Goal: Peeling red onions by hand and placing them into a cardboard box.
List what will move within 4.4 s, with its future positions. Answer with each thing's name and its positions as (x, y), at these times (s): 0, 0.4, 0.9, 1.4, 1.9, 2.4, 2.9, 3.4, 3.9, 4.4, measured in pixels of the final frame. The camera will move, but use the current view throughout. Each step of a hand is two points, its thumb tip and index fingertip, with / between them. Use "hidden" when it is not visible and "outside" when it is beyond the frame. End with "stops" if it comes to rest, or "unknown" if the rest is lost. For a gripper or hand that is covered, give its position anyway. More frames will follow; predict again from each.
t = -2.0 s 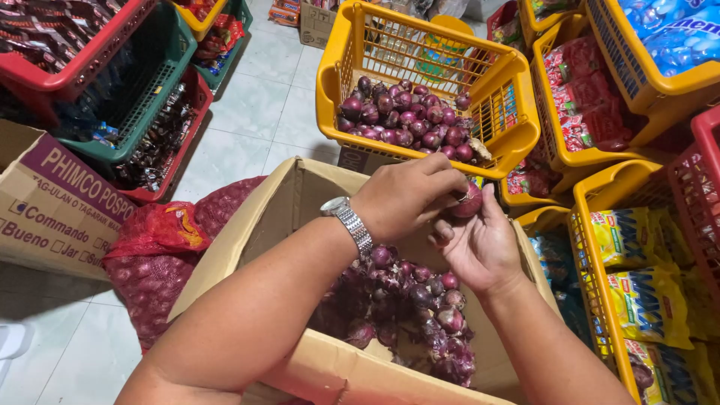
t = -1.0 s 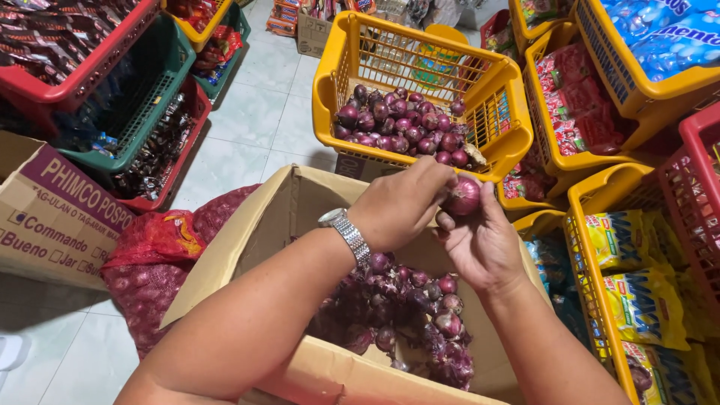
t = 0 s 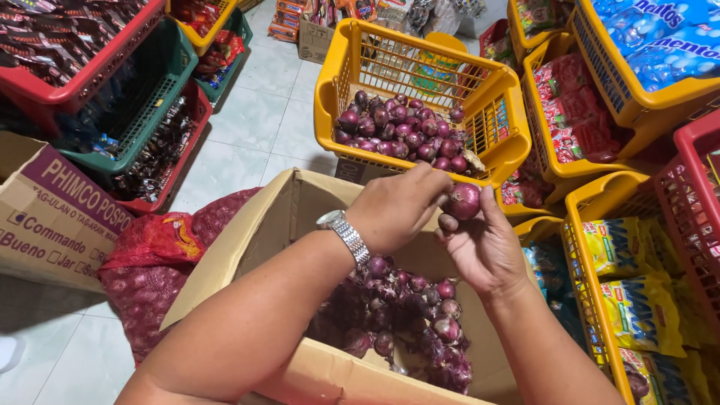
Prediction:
dark red onion: (462, 201) (458, 206) (454, 202) (462, 208) (470, 197) (454, 202) (449, 200) (424, 202) (385, 128) (378, 93)
left hand: (438, 202)/(446, 186) (444, 211)/(451, 196) (444, 189)/(440, 180) (438, 180)/(434, 181) (437, 209)/(437, 201) (454, 220)/(449, 179) (456, 221)/(454, 180) (429, 218)/(421, 190) (410, 148)/(389, 137) (394, 97)/(376, 94)
right hand: (492, 187)/(457, 187) (483, 190)/(460, 198) (469, 199)/(466, 178) (464, 228)/(474, 186) (453, 207)/(471, 170) (445, 217)/(460, 180) (451, 224)/(459, 179) (429, 221)/(433, 196) (411, 255)/(417, 221) (419, 244)/(420, 212)

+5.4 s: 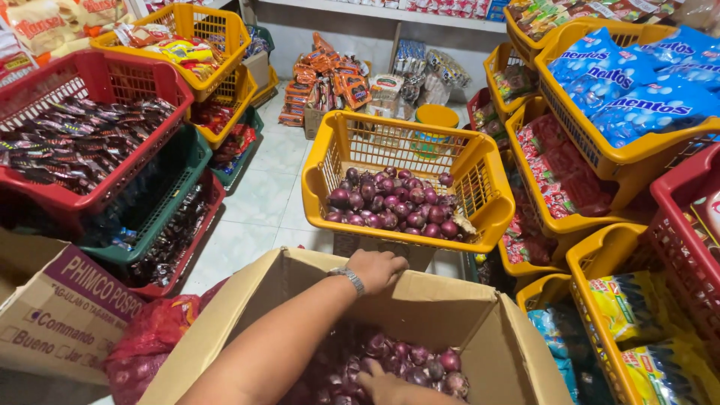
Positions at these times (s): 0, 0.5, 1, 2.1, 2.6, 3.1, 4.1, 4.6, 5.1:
large red onion: hidden hidden hidden (395, 302) (405, 296) (404, 306) (411, 310) stops
left hand: (399, 275)/(402, 267) (388, 317)/(403, 311) (375, 319)/(382, 305) (391, 330)/(402, 286) (397, 323)/(404, 268) (400, 333)/(413, 282) (405, 315)/(418, 283) (400, 314)/(402, 300) (395, 312)/(393, 302)
right hand: (372, 401)/(373, 354) outside (378, 324)/(371, 325) (407, 357)/(405, 318) (404, 316)/(407, 280) (405, 322)/(409, 298) (406, 331)/(408, 297) (406, 328)/(412, 292) (402, 331)/(407, 298)

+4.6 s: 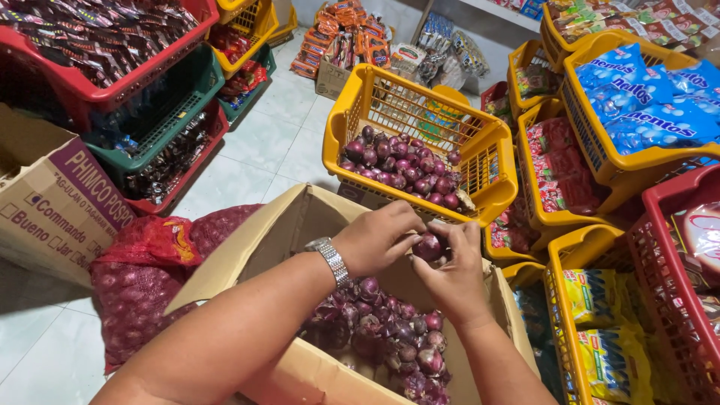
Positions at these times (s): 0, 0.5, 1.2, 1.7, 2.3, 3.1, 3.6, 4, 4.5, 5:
left hand: (418, 242)/(422, 231) (412, 242)/(412, 232) (415, 238)/(412, 231) (393, 243)/(406, 237) (409, 247)/(413, 235) (396, 239)/(406, 225) (417, 267)/(430, 236) (423, 244)/(433, 225) (418, 239)/(424, 218) (411, 242)/(416, 231)
right hand: (419, 257)/(433, 226) (415, 259)/(427, 230) (418, 261)/(431, 236) (430, 255)/(437, 221) (425, 255)/(423, 226) (442, 250)/(425, 219) (447, 226)/(422, 237) (457, 226)/(417, 220) (446, 228)/(422, 236) (440, 229)/(422, 229)

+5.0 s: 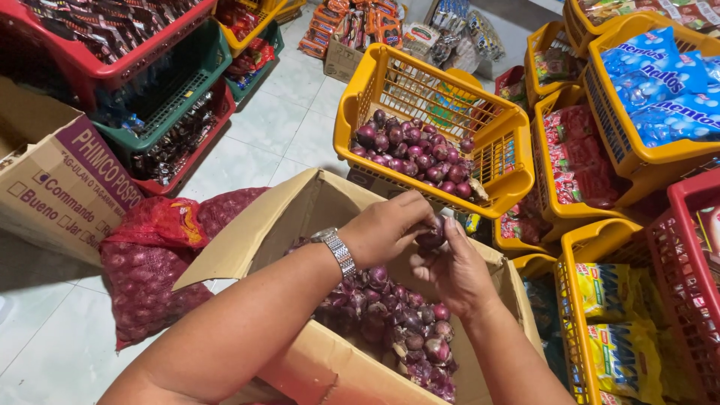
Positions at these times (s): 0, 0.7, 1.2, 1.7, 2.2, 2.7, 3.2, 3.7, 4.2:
left hand: (423, 233)/(429, 222) (422, 234)/(424, 221) (403, 233)/(419, 223) (422, 235)/(422, 223) (420, 217)/(421, 208) (431, 260)/(441, 216) (414, 258)/(430, 219) (430, 261)/(439, 219) (424, 256)/(440, 218)
right hand: (452, 220)/(433, 220) (450, 224)/(453, 215) (461, 218)/(442, 212) (441, 228)/(449, 216) (449, 228)/(445, 217) (461, 222)/(441, 219) (429, 238)/(432, 230) (442, 230)/(442, 230) (464, 225)/(452, 224)

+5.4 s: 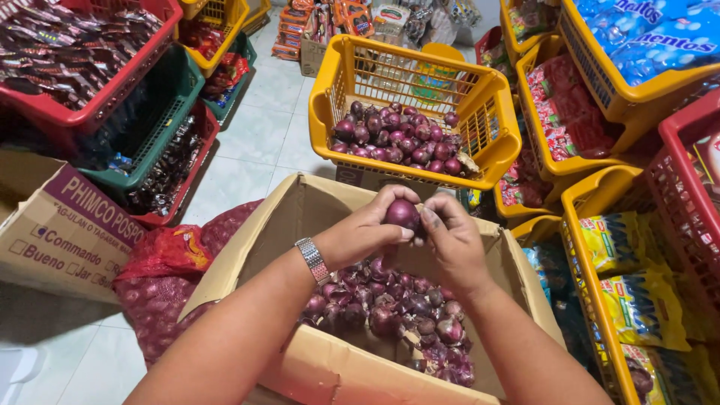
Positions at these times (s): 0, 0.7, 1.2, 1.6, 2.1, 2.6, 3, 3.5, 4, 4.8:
large red onion: (403, 216) (409, 222) (420, 213) (436, 208) (470, 128) (430, 114) stops
left hand: (406, 232)/(415, 200) (421, 241)/(416, 201) (426, 235)/(426, 186) (396, 311)/(410, 298) (388, 321)/(414, 306) (399, 316)/(415, 301) (381, 277)/(389, 264) (370, 266)/(381, 258) (372, 265)/(382, 253) (397, 242)/(405, 228)
right hand: (431, 210)/(425, 210) (432, 205)/(434, 215) (432, 198)/(429, 212) (447, 201)/(441, 206) (481, 130)/(477, 132) (455, 150)/(451, 151) (404, 309)/(397, 279) (408, 330)/(406, 323) (392, 296)/(373, 266) (433, 233)/(410, 231)

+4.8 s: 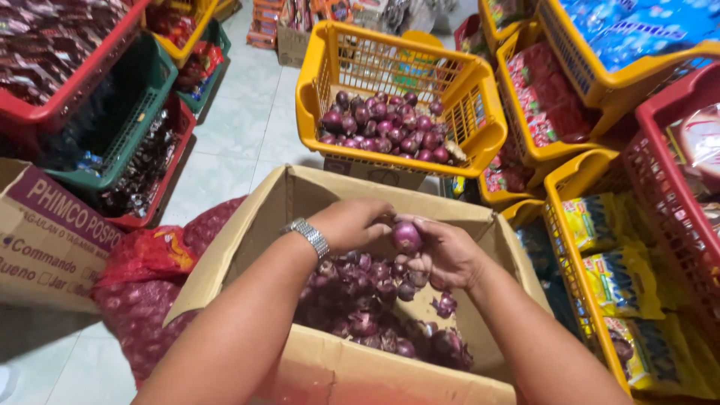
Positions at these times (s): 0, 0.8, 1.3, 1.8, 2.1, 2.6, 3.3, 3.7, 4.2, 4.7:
pinkish red onion: (406, 236) (413, 213) (405, 207) (404, 215) (406, 213) (405, 217) (415, 214) (412, 218) stops
left hand: (383, 232)/(390, 217) (402, 226)/(413, 191) (402, 229)/(414, 186) (402, 238)/(412, 199) (404, 236)/(415, 195) (401, 240)/(413, 196) (397, 233)/(415, 178) (403, 228)/(415, 202) stops
right hand: (419, 221)/(396, 220) (439, 200)/(412, 200) (414, 228)/(418, 199) (425, 214)/(426, 218) (414, 239)/(417, 213) (430, 208)/(413, 207) (425, 222)/(425, 199) (417, 240)/(426, 211) (416, 243)/(411, 208) (407, 245)/(410, 205)

